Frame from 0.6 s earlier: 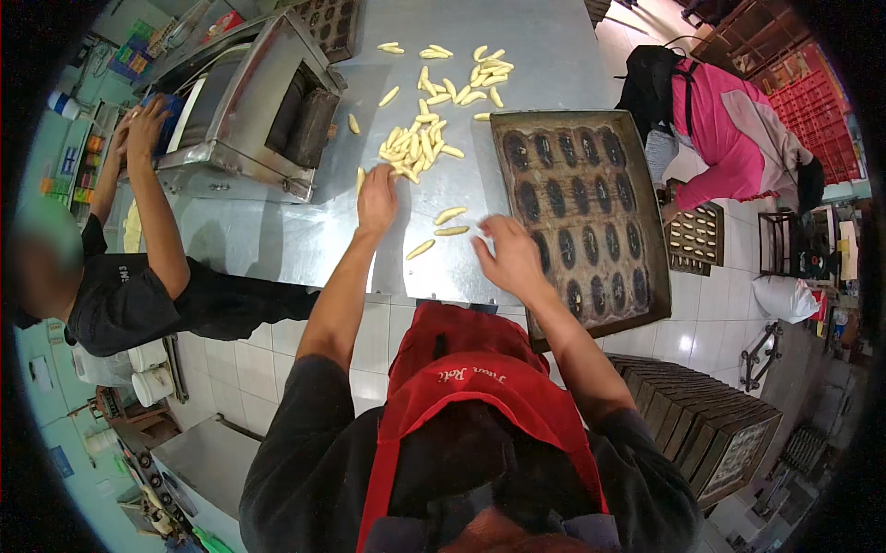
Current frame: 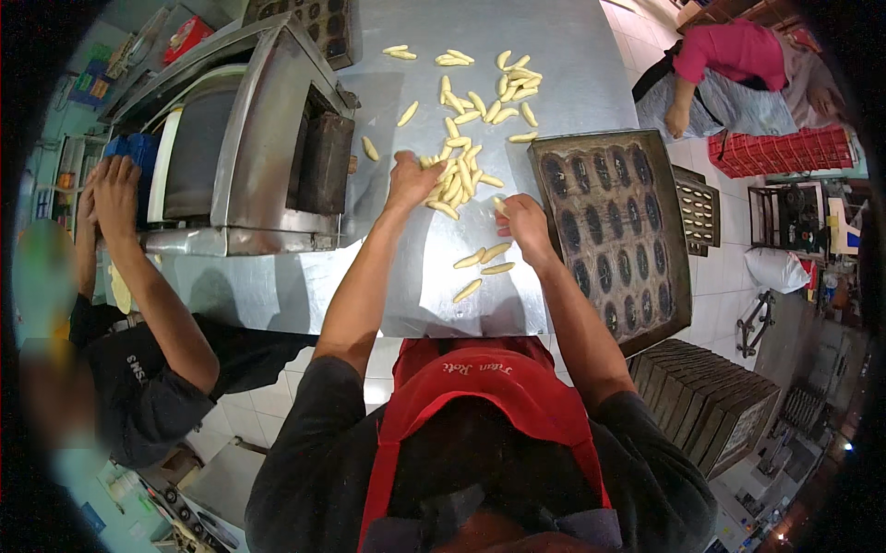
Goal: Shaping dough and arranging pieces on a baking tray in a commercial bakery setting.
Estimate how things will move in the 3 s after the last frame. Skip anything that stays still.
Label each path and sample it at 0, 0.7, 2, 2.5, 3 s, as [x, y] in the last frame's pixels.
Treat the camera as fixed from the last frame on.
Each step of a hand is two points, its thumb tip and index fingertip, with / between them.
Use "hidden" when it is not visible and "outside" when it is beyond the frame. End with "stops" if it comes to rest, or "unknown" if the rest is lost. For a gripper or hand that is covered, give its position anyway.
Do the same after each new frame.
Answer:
bunch of pale dough rolls: [440, 171] [420, 87] stops
small tapered dough roll: [500, 206] [491, 109] [494, 188] [437, 237] [456, 222]
left hand: [442, 167]/[423, 172] [409, 75]/[405, 70] [489, 197]/[493, 178] [439, 252]/[429, 233] [461, 229]/[460, 224]
right hand: [498, 199]/[498, 204] [474, 112]/[485, 111] [512, 177]/[512, 178] [508, 309]/[515, 278] [491, 296]/[528, 257]

